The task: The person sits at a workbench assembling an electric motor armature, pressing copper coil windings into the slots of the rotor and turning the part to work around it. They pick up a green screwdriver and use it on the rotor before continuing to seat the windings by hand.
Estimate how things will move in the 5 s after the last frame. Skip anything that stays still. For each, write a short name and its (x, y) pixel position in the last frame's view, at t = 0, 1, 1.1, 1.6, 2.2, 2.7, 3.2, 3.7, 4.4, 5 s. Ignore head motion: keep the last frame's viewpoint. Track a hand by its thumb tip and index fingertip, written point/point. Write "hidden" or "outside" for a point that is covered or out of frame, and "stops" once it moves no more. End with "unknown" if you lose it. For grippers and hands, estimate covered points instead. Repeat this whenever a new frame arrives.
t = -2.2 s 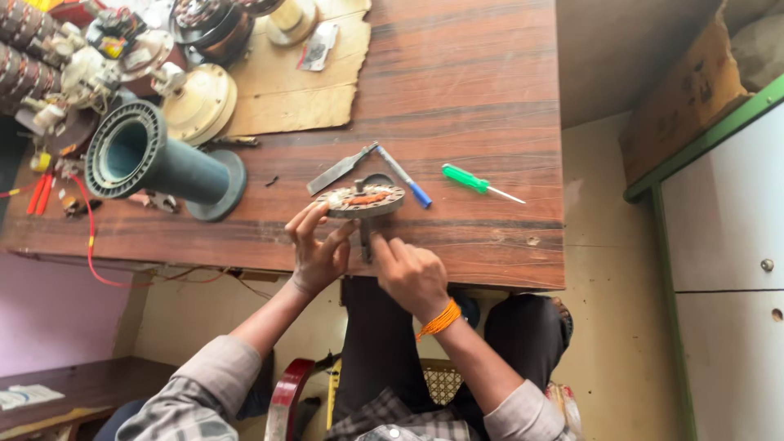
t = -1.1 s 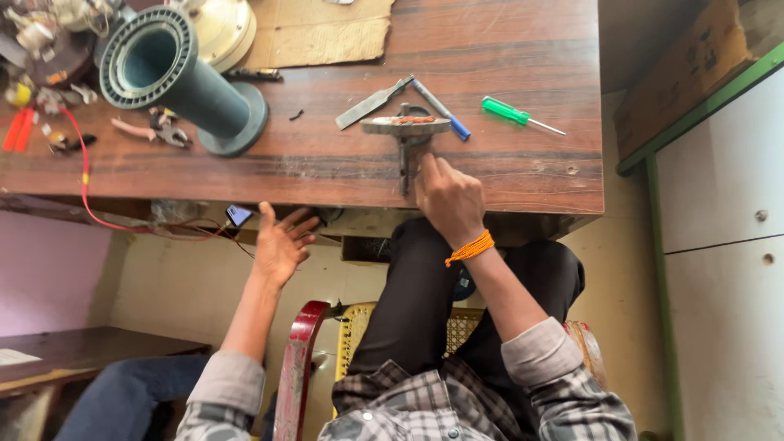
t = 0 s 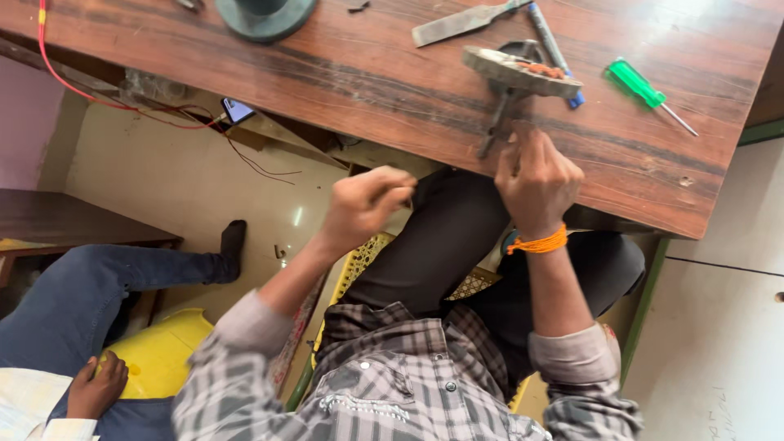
round slotted motor armature with copper coils: (522, 72) (498, 76) (502, 78) (507, 83) (511, 94) (511, 95) (503, 87) (499, 85) (503, 95) (509, 93)
left hand: (404, 190)/(406, 184) (497, 117)/(499, 115) (501, 114)/(502, 115) (501, 104)/(496, 104) (504, 112)/(524, 75) (491, 105)/(524, 78) (484, 126)/(485, 117) (498, 112)/(496, 112) (506, 111)/(525, 39) (488, 111)/(519, 103)
right hand: (515, 138)/(516, 125) (523, 65)/(520, 61) (532, 52)/(526, 45) (566, 51)/(570, 44) (524, 125)/(525, 117) (506, 144)/(500, 134) (511, 164)/(508, 165) (531, 59)/(530, 54) (551, 89)/(552, 78) (504, 141)/(500, 131)

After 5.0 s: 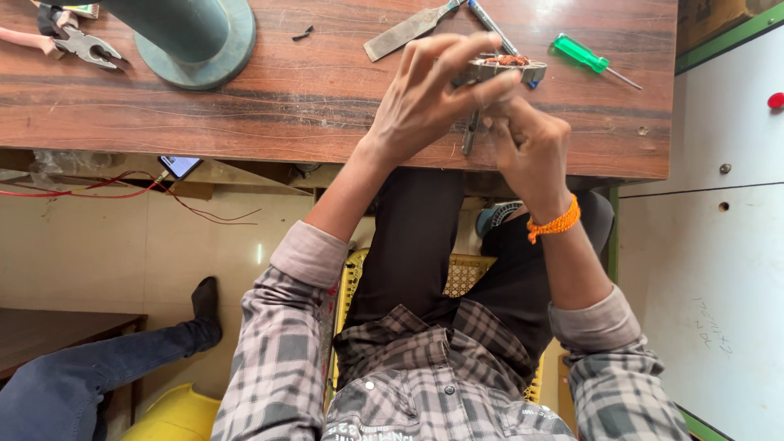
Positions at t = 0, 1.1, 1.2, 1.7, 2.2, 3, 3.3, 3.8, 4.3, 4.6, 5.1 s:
left hand: (474, 91)/(511, 74) (482, 86)/(477, 89) (482, 88)/(477, 88) (489, 90)/(504, 44) (487, 94)/(506, 54) (477, 120)/(486, 110) (496, 111)/(490, 101) (483, 87)/(484, 85) (505, 93)/(520, 21) (492, 95)/(499, 18) (486, 100)/(505, 52)
right hand: (495, 115)/(489, 106) (518, 33)/(511, 28) (522, 34)/(515, 29) (554, 44)/(554, 43) (498, 109)/(495, 101) (513, 154)/(510, 140) (504, 84)/(516, 82) (508, 16)/(512, 12) (568, 22)/(569, 17) (532, 86)/(531, 79) (520, 97)/(518, 91)

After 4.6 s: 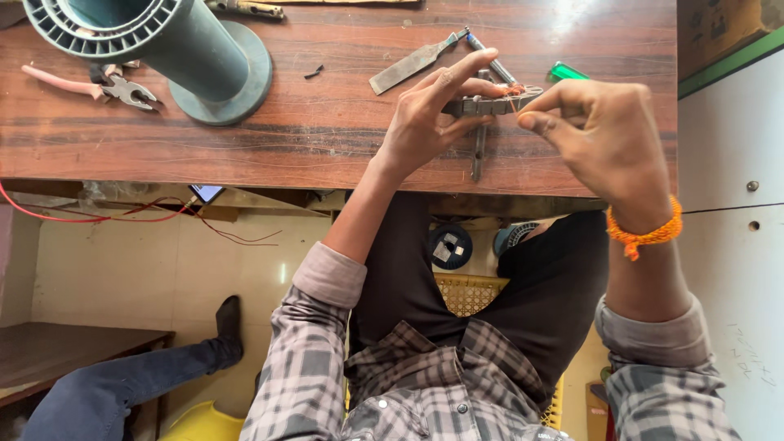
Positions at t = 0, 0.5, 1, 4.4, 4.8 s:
left hand: (491, 123)/(490, 54) (486, 127)/(501, 83) (476, 124)/(497, 89) (461, 129)/(488, 114) (480, 136)/(491, 117)
right hand: (526, 114)/(525, 107) (517, 124)/(515, 118) (493, 142)/(482, 130) (507, 142)/(508, 140) (536, 169)/(533, 150)

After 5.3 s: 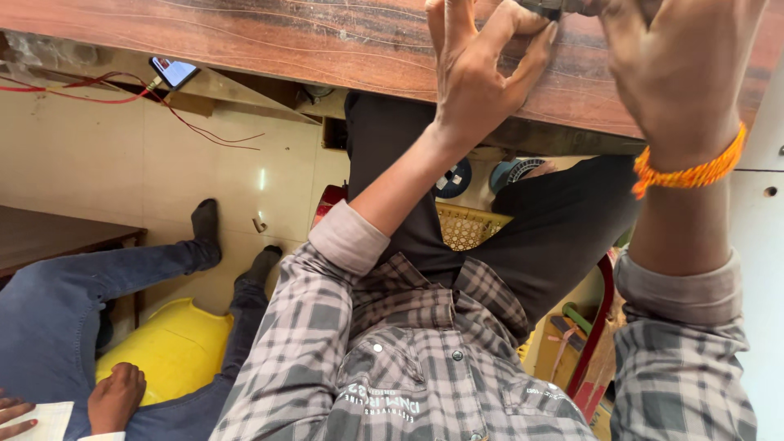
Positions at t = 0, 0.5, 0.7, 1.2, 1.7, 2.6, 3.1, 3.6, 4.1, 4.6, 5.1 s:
round slotted motor armature with copper coils: (566, 5) outside outside outside outside outside outside outside outside outside outside
left hand: (552, 35)/(536, 30) (552, 25)/(540, 19) (565, 26)/outside (557, 25)/outside (520, 54)/(536, 42) (545, 21)/(537, 30) (566, 20)/outside (555, 25)/outside (522, 48)/(562, 32) (545, 47)/(525, 42) (546, 29)/(524, 39)

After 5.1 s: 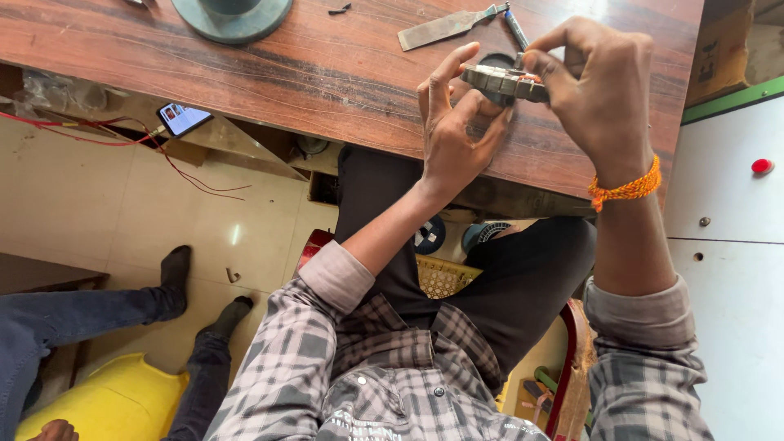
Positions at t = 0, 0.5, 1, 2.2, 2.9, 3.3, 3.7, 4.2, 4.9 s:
left hand: (511, 115)/(494, 121) (521, 110)/(511, 104) (502, 107)/(521, 72) (497, 106)/(530, 76) (494, 104)/(519, 74) (499, 104)/(520, 72) (501, 104)/(522, 72) (497, 106)/(509, 69) (491, 141)/(506, 128)
right hand: (535, 58)/(537, 52) (557, 40)/(557, 35) (569, 93)/(568, 83) (528, 135)/(512, 119) (523, 140)/(508, 116) (522, 140)/(508, 115) (515, 149)/(504, 122) (513, 152)/(502, 124) (516, 178)/(507, 159)

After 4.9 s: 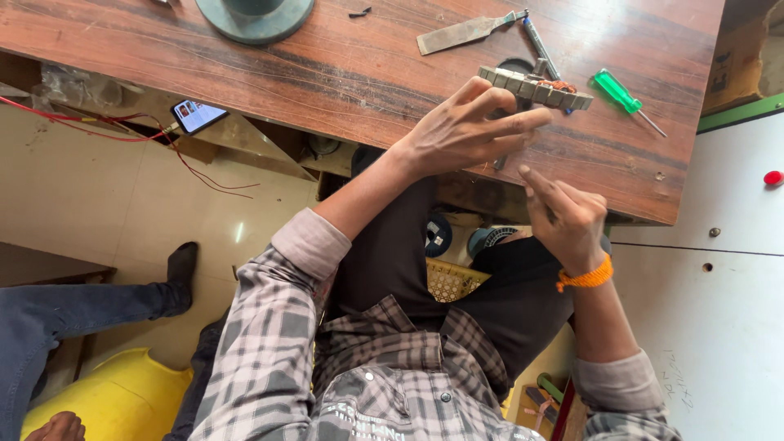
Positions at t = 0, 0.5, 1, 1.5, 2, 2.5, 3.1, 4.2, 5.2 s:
round slotted motor armature with copper coils: (534, 88) (517, 86) (531, 88) (547, 94) (533, 99) (532, 96) (533, 98) (547, 97) (543, 100)
left hand: (508, 147)/(523, 135) (522, 131)/(519, 124) (526, 119)/(524, 112) (532, 116)/(530, 85) (524, 117)/(538, 83) (500, 113)/(535, 86) (503, 139)/(514, 120) (527, 107)/(520, 96) (509, 123)/(550, 105)
right hand: (532, 185)/(524, 165) (557, 89)/(562, 88) (564, 54)/(562, 45) (602, 51)/(605, 46) (566, 133)/(566, 123) (518, 135)/(519, 128) (541, 164)/(542, 156) (577, 61)/(580, 55) (527, 149)/(525, 142)

